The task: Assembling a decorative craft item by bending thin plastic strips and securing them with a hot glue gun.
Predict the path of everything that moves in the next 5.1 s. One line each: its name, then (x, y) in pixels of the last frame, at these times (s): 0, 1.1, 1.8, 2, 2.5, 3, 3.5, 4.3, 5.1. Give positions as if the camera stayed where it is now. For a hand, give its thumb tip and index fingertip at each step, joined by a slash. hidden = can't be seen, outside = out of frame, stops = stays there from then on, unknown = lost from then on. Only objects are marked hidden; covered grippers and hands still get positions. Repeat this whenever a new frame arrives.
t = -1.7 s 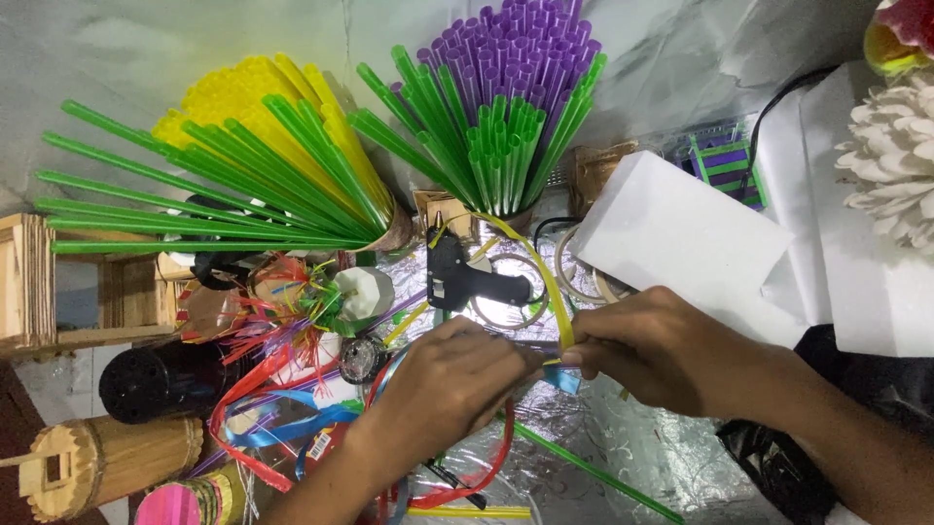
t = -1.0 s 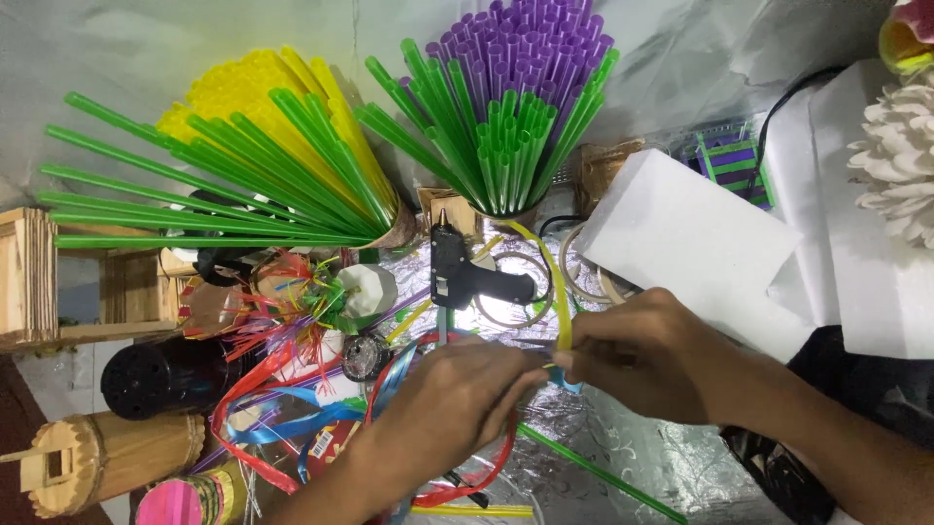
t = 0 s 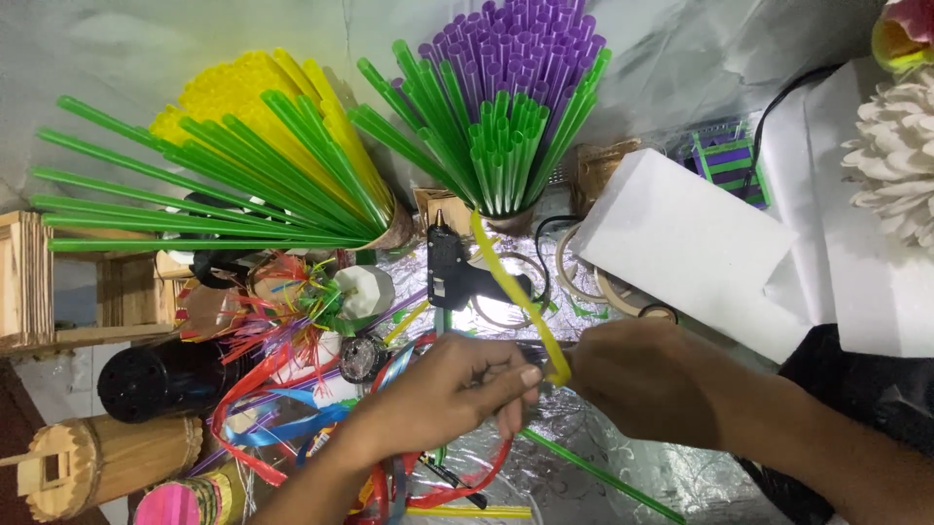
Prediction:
yellow plastic strip: (520, 299) (590, 276) (549, 350) (564, 290) (546, 276) (575, 275) (494, 325) (584, 282) (586, 424)
thin wire stick: hidden (530, 370) hidden hidden hidden hidden hidden hidden (568, 362)
left hand: (538, 376)/(530, 409) (543, 378)/(521, 379) (525, 378)/(524, 390) (516, 374)/(517, 389) (533, 371)/(536, 382) (534, 369)/(538, 366) (519, 366)/(530, 378) (527, 384)/(533, 381) (512, 363)/(525, 363)
right hand: (584, 375)/(601, 390) (580, 371)/(579, 372) (555, 371)/(582, 379) (552, 370)/(576, 386) (572, 373)/(589, 389) (562, 360)/(576, 375) (580, 351)/(560, 368) (574, 368)/(577, 342) (549, 383)/(540, 353)

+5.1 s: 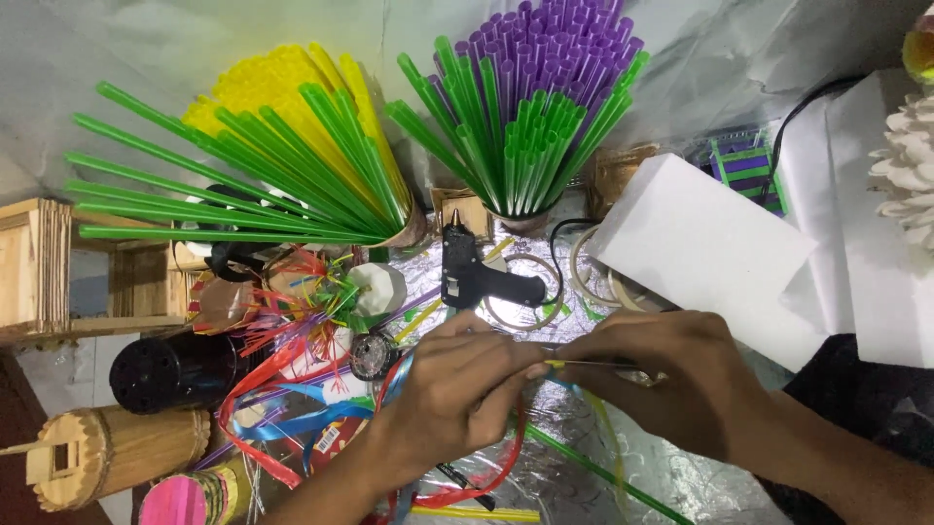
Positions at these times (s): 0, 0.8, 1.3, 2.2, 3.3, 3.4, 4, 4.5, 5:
yellow plastic strip: (604, 426) (601, 431) (694, 245) (619, 275) (609, 438) (624, 431) (640, 413) (517, 275) (550, 350)
thin wire stick: (587, 363) (575, 351) (568, 344) (613, 389) (612, 313) (620, 319) (630, 357) (634, 396) (594, 341)
left hand: (531, 363)/(544, 363) (541, 352)/(553, 343) (542, 360)/(536, 378) (530, 368)/(563, 374) (514, 348)/(539, 333) (514, 353)/(540, 336) (542, 369)/(552, 366) (498, 362)/(540, 379) (493, 345)/(525, 349)
right hand: (566, 384)/(558, 354) (574, 374)/(556, 350) (578, 360)/(570, 349) (571, 378)/(578, 396) (560, 387)/(561, 404) (571, 386)/(574, 420) (604, 371)/(554, 359) (575, 374)/(564, 359) (556, 374)/(558, 357)

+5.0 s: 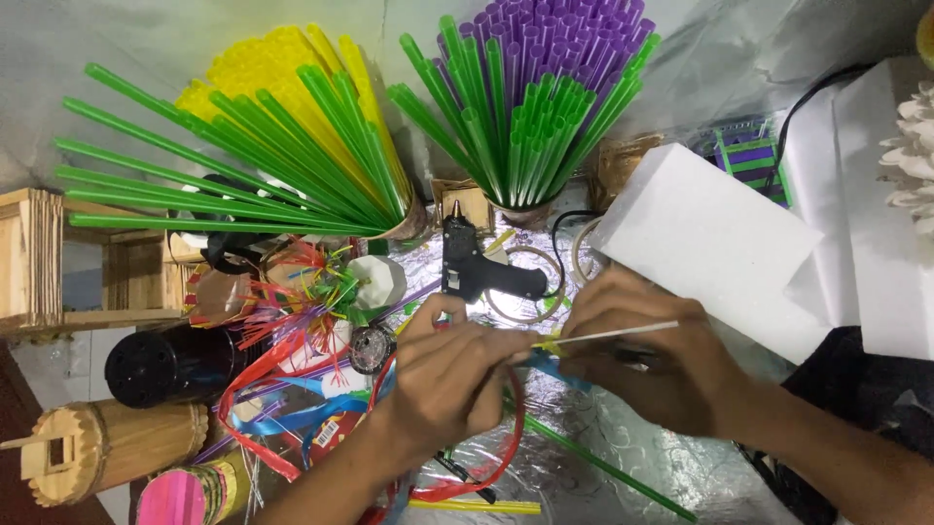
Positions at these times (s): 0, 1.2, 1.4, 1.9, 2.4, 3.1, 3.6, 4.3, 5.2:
yellow plastic strip: (553, 344) (526, 277) (533, 295) (561, 344) (585, 430) (518, 283) (584, 400) (574, 429) (506, 291)
thin wire stick: (598, 335) (638, 391) (613, 356) hidden hidden (612, 356) (611, 284) hidden (509, 382)
left hand: (496, 339)/(528, 343) (508, 357)/(551, 372) (500, 350)/(535, 357) (484, 333)/(537, 313) (545, 356)/(556, 352) (513, 345)/(538, 355) (532, 334)/(539, 313) (536, 374)/(557, 362) (546, 376)/(539, 381)
right hand: (559, 368)/(561, 351) (589, 380)/(574, 362) (566, 387)/(558, 363) (581, 376)/(590, 372) (609, 372)/(557, 354) (572, 372)/(568, 348) (574, 362)/(576, 350) (564, 404)/(568, 404) (583, 350)/(559, 349)

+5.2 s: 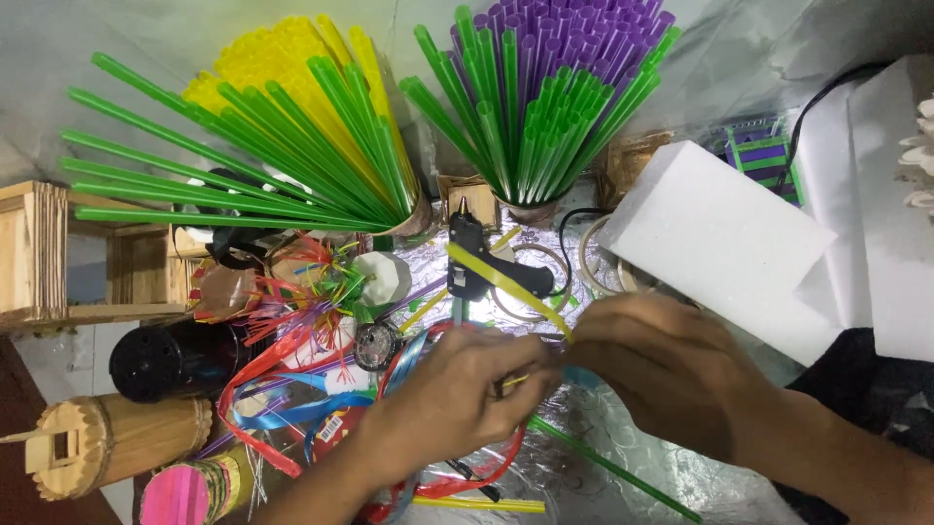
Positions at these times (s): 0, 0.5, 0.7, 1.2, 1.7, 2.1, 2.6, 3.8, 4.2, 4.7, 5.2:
yellow plastic strip: (514, 289) (516, 272) (465, 414) (602, 434) (640, 443) (605, 434) (695, 399) (545, 327) (555, 336) (586, 347) (610, 235)
thin wire stick: (517, 381) (510, 367) (507, 361) (501, 347) (596, 317) (535, 342) hidden hidden hidden hidden hidden
left hand: (554, 375)/(547, 380) (550, 359)/(565, 338) (539, 349)/(556, 337) (534, 340)/(547, 336) (533, 336)/(541, 340) (544, 344)/(554, 338) (526, 349)/(549, 357) (515, 324)/(537, 313) (529, 328)/(550, 310) (550, 351)/(555, 348) (525, 350)/(548, 345)
right hand: (591, 349)/(567, 348) (592, 346)/(574, 346) (572, 383)/(564, 380) (582, 386)/(566, 376) (587, 382)/(565, 369) (581, 373)/(567, 362) (583, 353)/(573, 331) (578, 374)/(612, 377) (545, 366)/(559, 367) (593, 365)/(565, 350) (593, 346)/(563, 325)

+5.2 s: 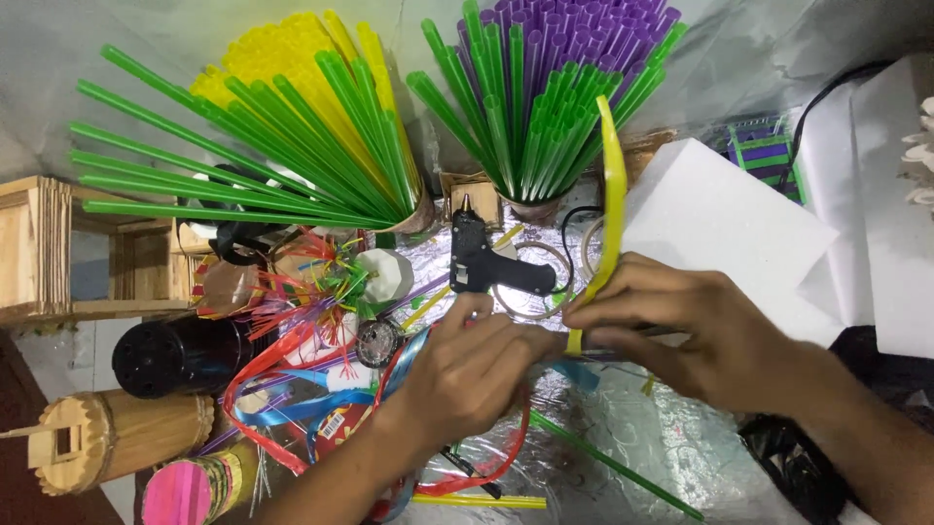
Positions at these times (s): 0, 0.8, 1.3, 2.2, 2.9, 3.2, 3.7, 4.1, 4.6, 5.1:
yellow plastic strip: (613, 233) (562, 332) (578, 351) (547, 256) (547, 236) (526, 261) (549, 242) (508, 277) (557, 299) (560, 305)
thin wire stick: hidden (611, 307) (614, 324) (619, 355) (601, 316) (608, 335) (610, 324) (599, 341) (588, 342) (583, 327)
left hand: (528, 348)/(551, 343) (529, 328)/(547, 308) (550, 348)/(557, 343) (545, 348)/(555, 333) (523, 334)/(531, 315) (546, 347)/(550, 335) (524, 344)/(525, 332) (548, 351)/(552, 339) (552, 349)/(555, 354) (544, 340)/(557, 339)
right hand: (596, 344)/(565, 323) (562, 362)/(569, 348) (596, 365)/(569, 355) (569, 372)/(570, 338) (592, 327)/(585, 317) (572, 351)/(569, 338) (597, 336)/(589, 326) (569, 354)/(554, 338) (559, 365)/(559, 347) (560, 351)/(555, 339)

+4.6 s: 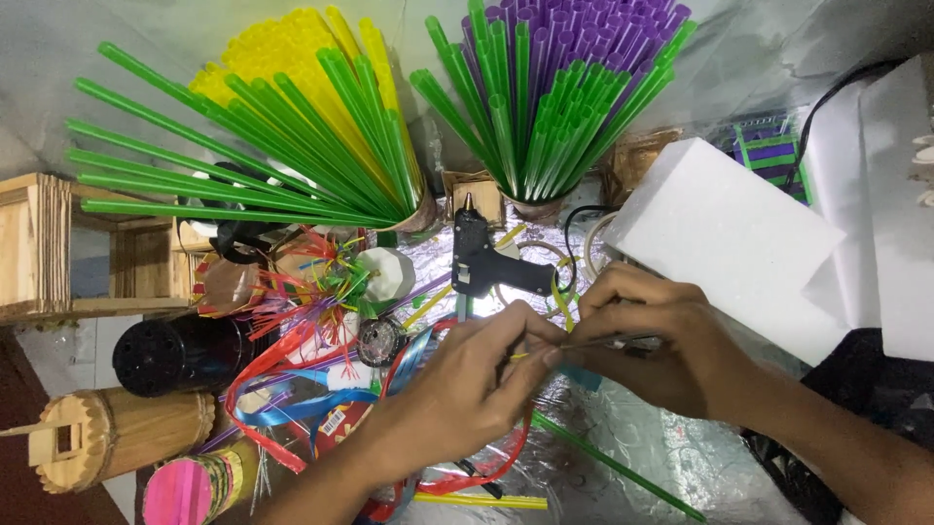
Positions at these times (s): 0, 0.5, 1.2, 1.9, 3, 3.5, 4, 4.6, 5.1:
yellow plastic strip: (560, 299) (563, 305) (560, 303) (541, 343) (518, 424) (506, 417) (499, 414) (526, 407) (527, 408)
thin wire stick: (591, 343) (587, 328) (579, 333) (516, 332) (496, 328) (493, 316) (451, 316) (489, 315) (492, 320)
black hot glue gun: (486, 264) (486, 264) (486, 264) (486, 264) (484, 266) (481, 271) (658, 377) (600, 356) (592, 354)
left hand: (555, 350)/(558, 354) (547, 341)/(560, 340) (550, 347)/(558, 340) (525, 340)/(534, 337) (467, 342)/(479, 339) (452, 337)/(465, 336) (436, 327)/(455, 330) (472, 322)/(492, 325) (473, 324)/(497, 326)
right hand: (562, 365)/(562, 347) (563, 352)/(558, 339) (562, 351)/(555, 340) (552, 359)/(553, 349) (518, 303)/(515, 260) (531, 281)/(507, 248) (608, 354)/(595, 337) (590, 349)/(582, 356) (588, 349)/(580, 354)

